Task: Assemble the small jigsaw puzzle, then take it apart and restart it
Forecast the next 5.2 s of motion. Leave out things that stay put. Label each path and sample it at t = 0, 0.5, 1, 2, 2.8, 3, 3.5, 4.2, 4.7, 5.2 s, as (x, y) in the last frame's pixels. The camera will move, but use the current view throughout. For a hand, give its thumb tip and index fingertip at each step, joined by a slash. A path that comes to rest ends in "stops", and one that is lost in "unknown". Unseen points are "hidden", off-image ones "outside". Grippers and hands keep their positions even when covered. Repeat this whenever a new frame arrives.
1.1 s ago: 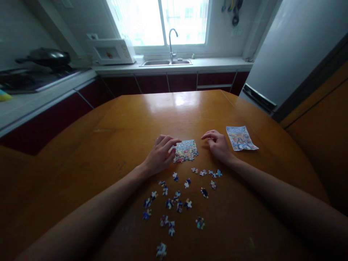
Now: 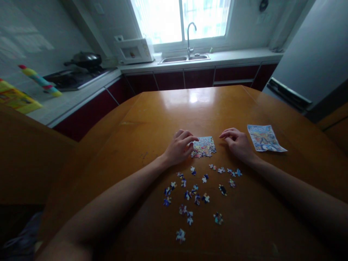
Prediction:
small pale jigsaw piece: (213, 167) (213, 167) (213, 167) (213, 167) (216, 153) stops
right hand: (225, 137)/(221, 139) (226, 137)/(221, 139) (226, 138)/(221, 139) (222, 149)/(220, 149) (218, 154)/(217, 155) (217, 154)/(217, 155) (216, 154)/(213, 157) (215, 154)/(214, 159) (221, 147)/(217, 152) (219, 148)/(215, 152)

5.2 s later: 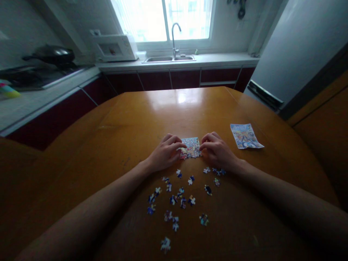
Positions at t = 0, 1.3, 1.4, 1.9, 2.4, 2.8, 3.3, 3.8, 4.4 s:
left hand: (181, 151)/(187, 149) (180, 154)/(185, 154) (179, 153)/(185, 153) (182, 155)/(184, 154) (182, 158)/(184, 157) (180, 151)/(185, 153) (180, 151)/(185, 156) (178, 146)/(183, 153) (177, 143)/(181, 143)

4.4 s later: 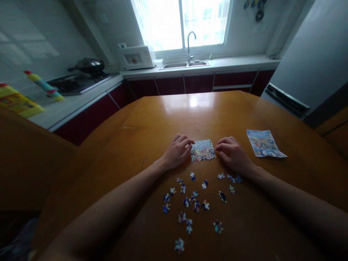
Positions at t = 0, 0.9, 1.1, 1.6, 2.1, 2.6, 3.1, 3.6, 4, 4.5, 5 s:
blue and white jigsaw piece: (179, 245) (179, 245) (179, 245) (179, 245) (180, 246) (184, 238) (199, 162) (199, 155) (198, 157) (195, 161) (193, 162)
left hand: (192, 146)/(195, 145) (191, 147)/(194, 146) (191, 146)/(194, 145) (191, 147)/(194, 146) (191, 147)/(195, 146) (191, 147)/(195, 147) (192, 148)/(195, 147) (202, 158)/(198, 152) (198, 158)/(195, 153) (190, 153)/(192, 154) (190, 156)/(191, 161)
right hand: (218, 151)/(216, 154) (221, 148)/(217, 148) (216, 152)/(211, 152) (203, 198)/(201, 202) (182, 248)/(184, 246) (183, 235)/(187, 236) (199, 164)/(199, 163) (199, 154)/(203, 154) (201, 157)/(200, 157) (200, 163)/(198, 165) (198, 163)/(197, 168)

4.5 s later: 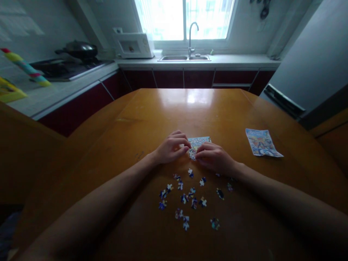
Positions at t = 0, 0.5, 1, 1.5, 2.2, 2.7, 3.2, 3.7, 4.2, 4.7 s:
left hand: (190, 149)/(191, 150) (189, 152)/(190, 157) (187, 154)/(186, 161) (188, 154)/(190, 159) (189, 158)/(193, 162) (190, 156)/(192, 160) (191, 158)/(191, 163) (191, 157)/(193, 161) (192, 156)/(194, 160) (190, 147)/(188, 152)
right hand: (199, 159)/(196, 162) (197, 160)/(196, 164) (197, 160)/(196, 164) (198, 158)/(197, 161) (201, 163)/(195, 166) (206, 150)/(201, 153) (200, 162)/(195, 166) (211, 144)/(206, 147) (216, 139)/(211, 141) (214, 139)/(209, 138)

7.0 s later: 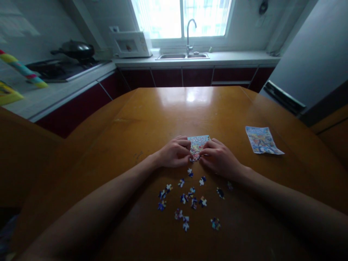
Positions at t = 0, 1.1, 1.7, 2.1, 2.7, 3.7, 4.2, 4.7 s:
left hand: (192, 157)/(191, 162) (194, 159)/(196, 162) (193, 157)/(194, 161) (193, 159)/(194, 162) (192, 156)/(198, 160) (190, 149)/(187, 154) stops
right hand: (201, 158)/(199, 159) (204, 157)/(198, 163) (209, 151)/(203, 155) (204, 157)/(200, 162) (217, 142)/(209, 146) (222, 137)/(215, 139) (220, 138)/(213, 139) (222, 130)/(218, 125)

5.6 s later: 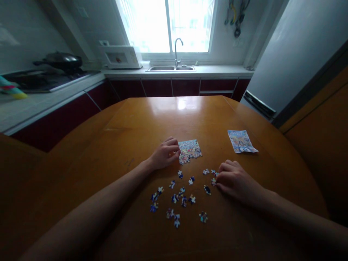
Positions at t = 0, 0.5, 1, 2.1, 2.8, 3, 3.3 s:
pastel multicolored jigsaw piece: (214, 181) (213, 182) (196, 158) (192, 160) stops
left hand: (180, 152)/(177, 158) (180, 152)/(177, 158) (185, 156)/(190, 155) (186, 162)/(191, 162) (187, 163)/(192, 163) (187, 163)/(193, 162) (187, 164)/(191, 160)
right hand: (218, 183)/(219, 186) (216, 185)/(217, 187) (197, 158)/(198, 159) (193, 161)/(194, 163) (195, 157)/(194, 163) (194, 159)/(194, 163) (201, 149)/(196, 154)

